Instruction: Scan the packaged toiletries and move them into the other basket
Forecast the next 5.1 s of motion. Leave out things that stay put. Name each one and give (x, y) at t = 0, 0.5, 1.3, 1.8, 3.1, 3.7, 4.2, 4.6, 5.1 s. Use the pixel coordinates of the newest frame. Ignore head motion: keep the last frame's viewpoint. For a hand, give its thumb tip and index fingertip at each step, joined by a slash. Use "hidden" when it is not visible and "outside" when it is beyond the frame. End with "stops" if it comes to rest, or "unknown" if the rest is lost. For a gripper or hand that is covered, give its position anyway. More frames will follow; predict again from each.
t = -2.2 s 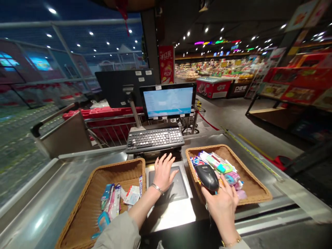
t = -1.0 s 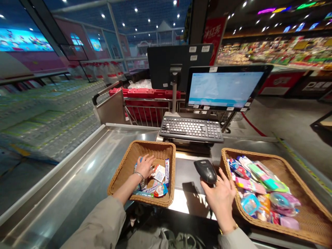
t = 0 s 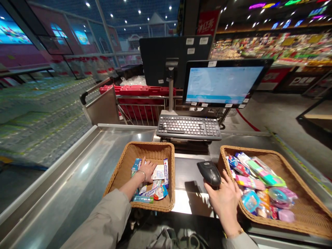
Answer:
black handheld barcode scanner: (209, 173) (207, 174) (211, 175) (205, 173) (199, 176) (202, 177) (219, 180) (242, 186) (275, 197)
flat white packet with red edge: (158, 172) (156, 172) (157, 168) (159, 158) (175, 152) (177, 152) (188, 150) (202, 152) (222, 157)
left hand: (153, 183)/(158, 164) (147, 182)/(157, 161) (153, 176)/(154, 162) (158, 165)/(154, 150) (175, 160)/(169, 145) (178, 160)/(172, 145) (190, 160)/(184, 144) (204, 161)/(200, 144) (224, 165)/(223, 147)
right hand: (207, 180)/(210, 181) (205, 181)/(209, 181) (209, 183)/(213, 184) (204, 182)/(207, 182) (204, 188)/(201, 180) (206, 189)/(203, 180) (223, 193)/(220, 186) (240, 195)/(244, 190) (271, 203)/(274, 202)

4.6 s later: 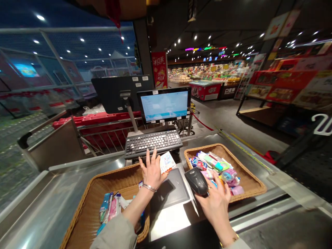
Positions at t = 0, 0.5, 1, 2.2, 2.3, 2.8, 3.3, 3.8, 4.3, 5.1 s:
black handheld barcode scanner: (197, 181) (218, 180) (236, 181) (189, 176) (185, 178) (173, 184) (173, 187) (176, 187) (176, 189) (169, 185)
flat white packet with red edge: (167, 163) (183, 162) (197, 165) (205, 163) stops
long teal and pink toothbrush pack: hidden hidden hidden hidden hidden (132, 209) (132, 209) (132, 209) (128, 209) (120, 201)
left hand: (168, 171)/(161, 156) (184, 168)/(179, 154) (200, 173)/(195, 156) (137, 184)/(137, 174) (131, 189)/(132, 178) (118, 204)/(123, 191) (130, 203)/(137, 202) (133, 206)/(140, 202) (131, 206)/(137, 202) (116, 200)/(120, 193)
right hand: (197, 189)/(199, 184) (216, 187)/(219, 185) (233, 186)/(236, 188) (188, 184)/(191, 181) (184, 186)/(187, 182) (173, 193)/(177, 192) (172, 195)/(176, 194) (174, 195)/(179, 193) (174, 197)/(179, 196) (170, 195)/(173, 193)

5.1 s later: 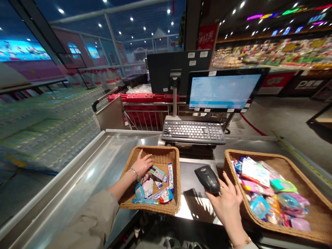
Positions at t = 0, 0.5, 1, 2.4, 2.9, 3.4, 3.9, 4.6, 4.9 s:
black handheld barcode scanner: (207, 178) (209, 178) (213, 178) (217, 182) (222, 184) (240, 188) (268, 195) (306, 205) (324, 213)
long teal and pink toothbrush pack: (158, 173) (162, 160) (179, 156) (195, 158) (197, 158) (209, 159) (226, 159) (245, 161) (253, 164)
left hand: (151, 170)/(154, 165) (156, 163)/(156, 156) (173, 160)/(171, 153) (190, 163)/(188, 154) (193, 163)/(191, 155) (205, 162)/(204, 154) (224, 161)/(223, 154) (245, 161)/(247, 155) (257, 165)/(257, 157)
right hand: (208, 188)/(210, 187) (212, 189)/(212, 185) (218, 190)/(216, 183) (224, 194)/(219, 186) (229, 196)/(225, 186) (242, 199)/(242, 193) (267, 204)/(271, 195) (301, 210)/(305, 210) (316, 217)/(318, 221)

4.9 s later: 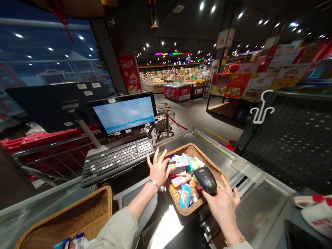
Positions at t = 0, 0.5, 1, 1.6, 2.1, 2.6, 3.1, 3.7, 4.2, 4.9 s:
black handheld barcode scanner: (205, 180) (210, 179) (191, 177) (160, 189) (143, 201) (141, 204) (142, 203) (145, 201) (145, 200) (150, 199)
long teal and pink toothbrush pack: (178, 163) (187, 157) stops
slim white and blue toothbrush pack: hidden hidden hidden hidden hidden hidden outside outside outside (97, 232)
left hand: (172, 167)/(170, 160) (180, 162)/(176, 151) (161, 170)/(157, 159) (121, 199)/(117, 186) (90, 230)/(89, 215) (90, 248)/(91, 231) outside/(82, 242) (74, 248)/(74, 241) outside (94, 244)/(91, 238)
right hand: (202, 187)/(207, 187) (206, 185)/(211, 186) (189, 184)/(193, 182) (158, 198)/(163, 193) (142, 212)/(147, 206) (140, 216)/(146, 209) (141, 215)/(148, 210) (144, 212)/(151, 209) (143, 210)/(150, 208) (148, 209)/(156, 205)

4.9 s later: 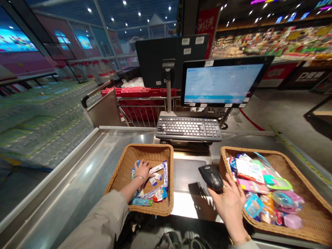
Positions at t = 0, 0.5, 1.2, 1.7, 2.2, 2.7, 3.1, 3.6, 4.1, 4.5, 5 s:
black handheld barcode scanner: (211, 178) (214, 178) (210, 178) (211, 181) (212, 184) (213, 185) (220, 187) (244, 193) (273, 204) (294, 214) (308, 224)
slim white and blue toothbrush pack: (157, 168) (158, 165) (162, 154) (178, 152) (188, 154) (193, 154) (197, 154) (210, 154) (229, 156) (244, 161) (265, 170)
left hand: (154, 173)/(152, 168) (153, 169)/(153, 168) (155, 158)/(157, 154) (170, 158)/(172, 152) (181, 159)/(182, 153) (185, 159)/(187, 153) (190, 158)/(192, 153) (205, 158)/(207, 154) (226, 158)/(229, 155) (241, 161)/(246, 159) (266, 166)/(282, 160)
right hand: (210, 185)/(215, 186) (212, 186)/(216, 186) (210, 188)/(213, 186) (211, 192)/(214, 189) (213, 196)/(214, 189) (215, 198)/(215, 189) (221, 199)/(222, 194) (242, 203)/(246, 198) (269, 213)/(274, 211) (289, 222)/(291, 220) (302, 230)/(307, 229)

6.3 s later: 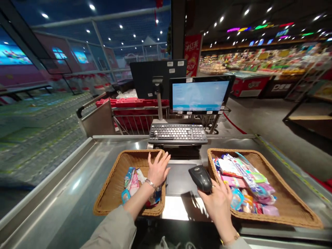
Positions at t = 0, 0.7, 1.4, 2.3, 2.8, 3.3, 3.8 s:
black handheld barcode scanner: (201, 178) (188, 178) stops
slim white and blue toothbrush pack: hidden (145, 185) (145, 185) (149, 177) (152, 168) (153, 161) (159, 157)
left hand: (171, 167)/(171, 156) (140, 172)/(145, 166) (141, 178)/(143, 177) (144, 176)/(144, 175) (146, 169)/(148, 165) (146, 164)/(148, 159) (153, 162)/(155, 156)
right hand: (200, 187)/(202, 184) (188, 187)/(191, 185) (187, 185)/(192, 184) (189, 185)/(193, 184) (189, 185)/(193, 184) (189, 186)/(192, 186) (191, 187)/(193, 184)

